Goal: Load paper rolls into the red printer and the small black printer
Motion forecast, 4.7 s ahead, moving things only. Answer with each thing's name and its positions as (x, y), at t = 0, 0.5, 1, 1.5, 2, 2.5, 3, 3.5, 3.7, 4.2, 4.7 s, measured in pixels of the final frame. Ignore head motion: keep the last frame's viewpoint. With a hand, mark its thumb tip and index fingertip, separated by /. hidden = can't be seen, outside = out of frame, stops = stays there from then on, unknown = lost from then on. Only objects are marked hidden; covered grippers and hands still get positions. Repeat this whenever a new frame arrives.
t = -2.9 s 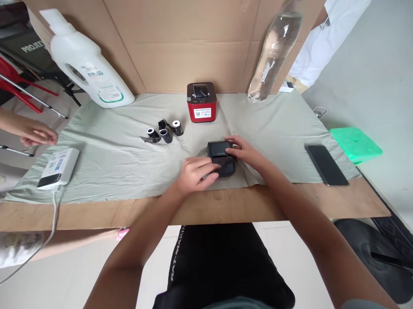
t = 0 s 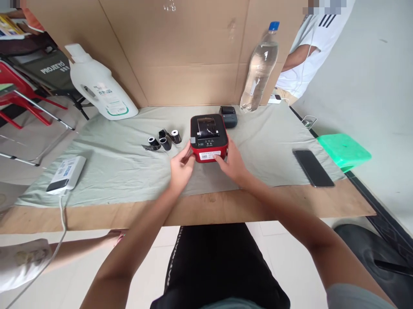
red printer with black lid: (208, 138) (211, 150) stops
black paper roll: hidden hidden hidden hidden hidden (207, 143) (199, 145) (194, 141) (192, 143) (187, 146) (186, 147)
left hand: (197, 153)/(195, 139) (194, 167)/(197, 152) (188, 163)/(197, 155) (197, 154)/(200, 146) (202, 163)/(205, 151) (195, 162)/(199, 151) (192, 148)/(191, 144) (192, 149)/(187, 141) (192, 149)/(186, 140) (188, 150)/(185, 143) (190, 154)/(182, 143)
right hand: (214, 154)/(222, 130) (217, 166)/(226, 143) (222, 159)/(220, 146) (226, 142)/(220, 127) (217, 132)/(212, 136) (213, 147)/(212, 144) (200, 150)/(200, 146) (197, 147)/(194, 142) (195, 146)/(193, 141) (193, 147)/(186, 144) (187, 149)/(179, 137)

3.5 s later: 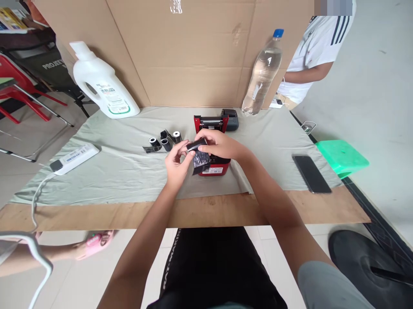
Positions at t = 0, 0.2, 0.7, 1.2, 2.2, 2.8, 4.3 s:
black paper roll: (196, 144) (194, 145) (190, 149) (188, 149) (153, 152) (155, 152) (156, 154)
black paper roll: (154, 143) (154, 143) (154, 143) (154, 143) (154, 143) (154, 143) (199, 139)
left hand: (194, 151)/(189, 143) (194, 152)/(188, 142) (190, 153)/(187, 145) (191, 156)/(184, 145) (162, 154)/(156, 153) (159, 153)/(156, 149) (204, 148)/(198, 137)
right hand: (199, 150)/(197, 145) (197, 149)/(196, 144) (196, 150)/(188, 147) (189, 151)/(181, 139) (171, 195)/(160, 189) (171, 196)/(160, 189) (207, 143)/(203, 140)

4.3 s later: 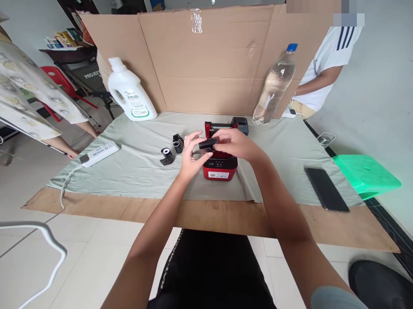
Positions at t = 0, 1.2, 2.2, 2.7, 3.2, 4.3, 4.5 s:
black paper roll: (208, 143) (221, 152) (221, 152) (221, 152) (221, 152) (223, 150) (224, 149)
left hand: (212, 152)/(207, 142) (214, 157)/(215, 158) (214, 164)/(216, 164) (218, 160)/(215, 146) (218, 159)/(220, 152) (216, 147)/(212, 147) (215, 146)/(211, 149)
right hand: (215, 147)/(212, 145) (233, 130)/(236, 136) (233, 145)/(235, 141) (233, 141)/(231, 133) (231, 134)/(232, 134) (235, 127)/(235, 135) (234, 127)/(236, 136)

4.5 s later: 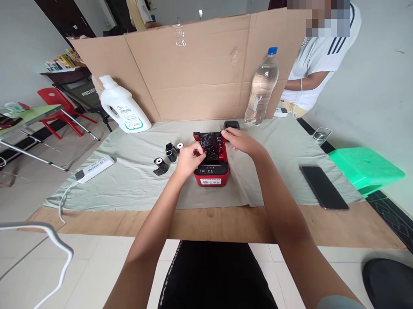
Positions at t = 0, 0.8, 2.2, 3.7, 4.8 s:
small black printer: (232, 125) (232, 125) (232, 125) (228, 131) (213, 173)
red printer with black lid: (211, 163) (211, 166) (211, 164) (200, 130) (200, 130)
left hand: (205, 152)/(200, 156) (204, 164)/(203, 166) (199, 160)/(199, 150) (217, 176)/(222, 170) (205, 169)/(212, 161)
right hand: (221, 132)/(224, 141) (220, 144)/(223, 145) (216, 171)/(221, 155) (222, 139)/(239, 126) (207, 185)/(225, 160)

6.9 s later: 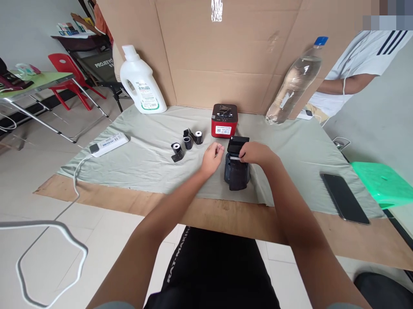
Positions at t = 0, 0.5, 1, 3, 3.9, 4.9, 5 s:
black paper roll: (236, 159) (237, 149) (229, 141) (195, 147) stops
black paper roll: (199, 137) (199, 137) (199, 137) hidden (202, 131) (237, 156) (237, 156)
left hand: (223, 147)/(221, 152) (228, 146)/(230, 148) (227, 146)/(224, 137) (227, 150)/(224, 146) (226, 152)/(223, 152) (236, 177)/(241, 175) (238, 184)/(240, 176)
right hand: (243, 161)/(240, 161) (244, 153)/(239, 149) (231, 145)/(230, 141) (188, 142)/(192, 138) (202, 131)/(202, 129) (242, 154)/(236, 152) (242, 154)/(234, 153)

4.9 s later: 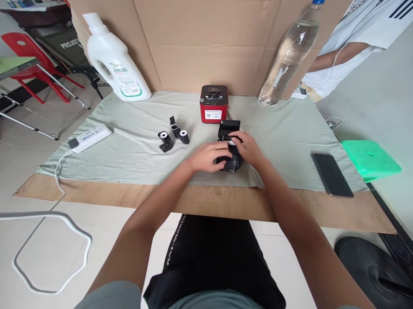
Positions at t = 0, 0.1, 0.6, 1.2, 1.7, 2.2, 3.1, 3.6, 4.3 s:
small black printer: (229, 151) (228, 150) (228, 150) (229, 151) (228, 153) (228, 152) (244, 117) (244, 106) (247, 107)
red printer with black lid: (214, 104) (214, 104) (214, 104) (214, 104) (214, 104) (214, 104) (214, 104) (214, 104) (219, 111)
left hand: (227, 162)/(232, 160) (230, 169)/(231, 161) (229, 162)/(233, 158) (229, 158)/(231, 157) (224, 140)/(224, 134) (222, 147)/(224, 136) (223, 153)/(230, 146) (219, 142)/(223, 128) (209, 131)/(205, 109)
right hand: (233, 138)/(227, 137) (232, 138)/(225, 138) (234, 140)/(234, 136) (238, 129)/(235, 130) (237, 144)/(236, 137) (234, 146)/(230, 136) (235, 124)/(259, 108) (234, 110)/(243, 96) (219, 128)/(233, 103)

